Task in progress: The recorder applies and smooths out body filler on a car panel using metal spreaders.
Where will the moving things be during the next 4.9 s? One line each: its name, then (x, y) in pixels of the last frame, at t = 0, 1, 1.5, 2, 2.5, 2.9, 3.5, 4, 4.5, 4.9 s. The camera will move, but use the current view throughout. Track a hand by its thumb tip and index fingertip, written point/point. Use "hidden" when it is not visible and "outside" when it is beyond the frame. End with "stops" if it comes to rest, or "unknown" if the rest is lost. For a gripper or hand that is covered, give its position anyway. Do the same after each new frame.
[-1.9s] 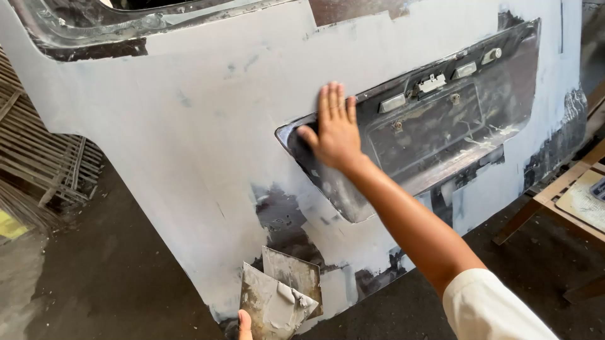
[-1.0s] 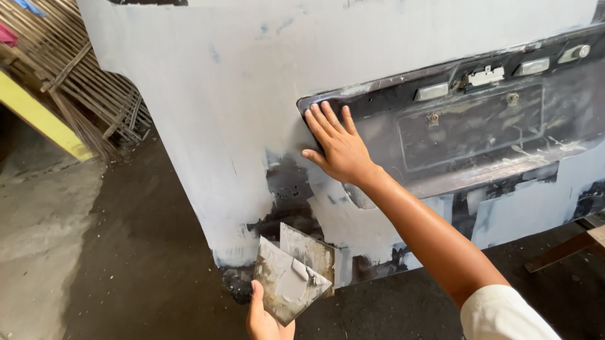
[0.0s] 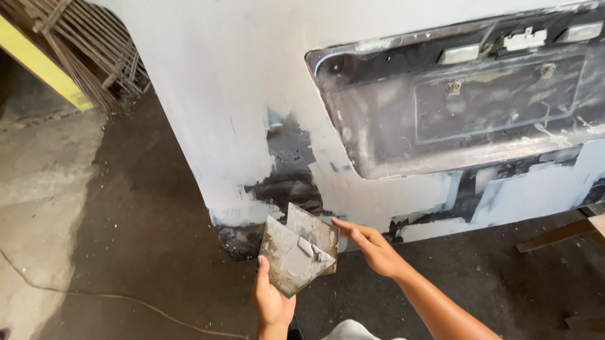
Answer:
metal spreader loaded with grey filler: (291, 258) (270, 249) (266, 261) (270, 264) (266, 243) (259, 233) (263, 226) (254, 220) stops
darker metal spreader with thin filler smears: (317, 231) (332, 274) (301, 275) (292, 272) (337, 230) (345, 192) (327, 194) (346, 203) (315, 209) (338, 206)
left hand: (260, 258)/(279, 241) (256, 263)/(269, 257) (261, 275)/(270, 263) (272, 277)/(279, 263) (251, 253)/(267, 245) (239, 241)/(253, 227) (242, 231)/(248, 222) (234, 222)/(243, 215) stops
right hand: (346, 233)/(335, 216) (340, 269)/(336, 252) (304, 278)/(300, 258) (298, 274)/(294, 255) (343, 241)/(336, 218) (347, 206)/(344, 182) (325, 214)/(327, 184) (344, 221)/(345, 197) (317, 223)/(317, 196) (335, 225)/(334, 200)

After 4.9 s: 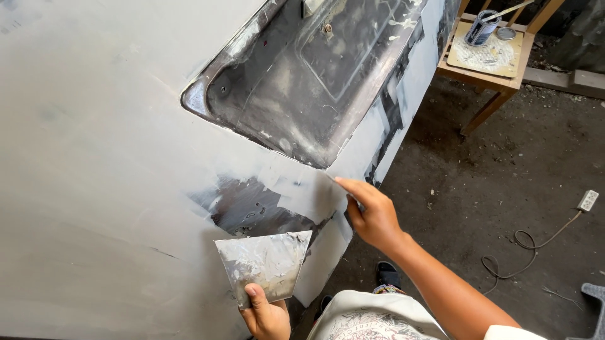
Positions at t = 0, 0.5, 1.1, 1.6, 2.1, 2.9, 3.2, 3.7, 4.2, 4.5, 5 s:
metal spreader loaded with grey filler: (264, 265) (270, 259) (258, 270) (254, 271) (255, 273) (243, 268) (244, 267) (242, 266) (241, 263) (238, 265) (234, 266)
darker metal spreader with thin filler smears: (340, 186) (310, 222) (307, 231) (321, 175) (299, 191) (315, 172) (313, 179) (300, 183) (291, 170) (274, 196) (282, 164)
left hand: (250, 287)/(247, 276) (258, 274)/(263, 262) (247, 283)/(247, 270) (243, 285)/(239, 274) (240, 288)/(231, 277) (227, 282)/(219, 270) (228, 282)/(219, 271) (227, 278)/(219, 266) (226, 278)/(219, 263) (221, 280)/(212, 266) (218, 279)/(209, 265)
right hand: (350, 203)/(335, 184) (331, 240)/(311, 216) (328, 244)/(307, 221) (332, 189)/(312, 165) (313, 208)/(294, 181) (331, 186)/(310, 164) (326, 196)/(305, 171) (314, 205)/(289, 181) (307, 190)/(283, 163) (293, 216)/(270, 186) (300, 182)/(275, 157)

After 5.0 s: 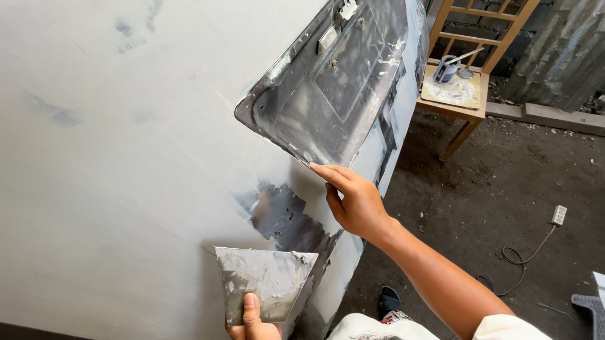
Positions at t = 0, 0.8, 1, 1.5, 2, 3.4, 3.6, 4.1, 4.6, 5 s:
metal spreader loaded with grey filler: (263, 282) (253, 285) (254, 287) (257, 281) (256, 283) (373, 272) (381, 275) (377, 280) (347, 286) (329, 297)
darker metal spreader with thin filler smears: (316, 172) (299, 188) (311, 168) (306, 197) (327, 179) (425, 243) (428, 225) (418, 222) (381, 246) (349, 191)
left hand: (250, 296)/(237, 285) (241, 295)/(231, 282) (242, 296)/(232, 283) (242, 294)/(232, 281) (239, 298)/(231, 290) (370, 284)/(359, 272) (378, 284)/(369, 275) (371, 285)/(364, 268) (336, 289)/(336, 271) (317, 301)/(312, 279)
right hand: (332, 188)/(311, 165) (318, 210)/(294, 186) (327, 186)/(306, 161) (327, 217)/(300, 193) (339, 200)/(320, 177) (431, 242)/(414, 238) (436, 217)/(418, 212) (414, 193)/(405, 201) (373, 218)/(378, 225) (349, 174)/(345, 162)

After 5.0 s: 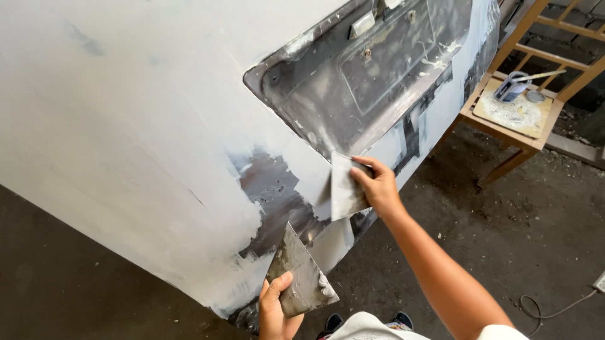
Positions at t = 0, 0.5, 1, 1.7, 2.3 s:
metal spreader loaded with grey filler: (299, 277) (305, 274) (310, 267) (312, 268) (304, 265)
darker metal spreader with thin filler smears: (348, 186) (343, 186) (351, 186) (336, 180) (332, 175)
left hand: (285, 275)/(289, 257) (289, 273)/(294, 253) (296, 265)/(298, 247) (298, 266)/(298, 246) (289, 266)/(288, 246)
right hand: (352, 170)/(352, 158) (348, 167)/(346, 157) (349, 166)/(347, 156) (335, 157)/(332, 147) (337, 155)/(336, 141)

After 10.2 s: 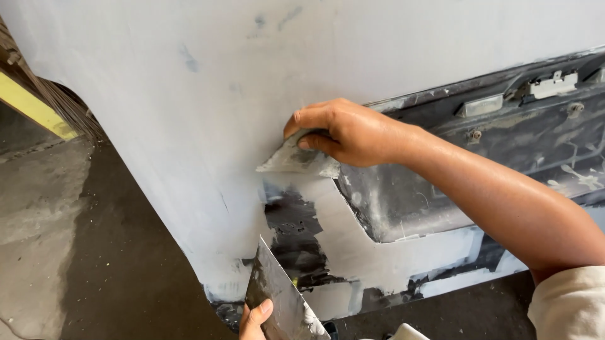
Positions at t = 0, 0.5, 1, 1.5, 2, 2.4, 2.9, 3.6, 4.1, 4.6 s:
metal spreader loaded with grey filler: hidden (291, 310) (306, 338) (310, 339) outside outside outside (323, 335) (311, 331) (304, 330)
darker metal spreader with thin filler smears: (301, 158) (315, 176) (330, 190) (332, 191) (336, 204) (365, 207) (385, 294) (393, 247) (402, 245) (434, 238)
right hand: (301, 147)/(286, 138) (323, 169)/(308, 159) (332, 173)/(318, 164) (333, 171)/(321, 163) (340, 191)/(330, 181) (374, 200)/(367, 185) (396, 276)/(399, 262) (413, 238)/(409, 219) (416, 236)/(413, 217) (443, 231)/(441, 215)

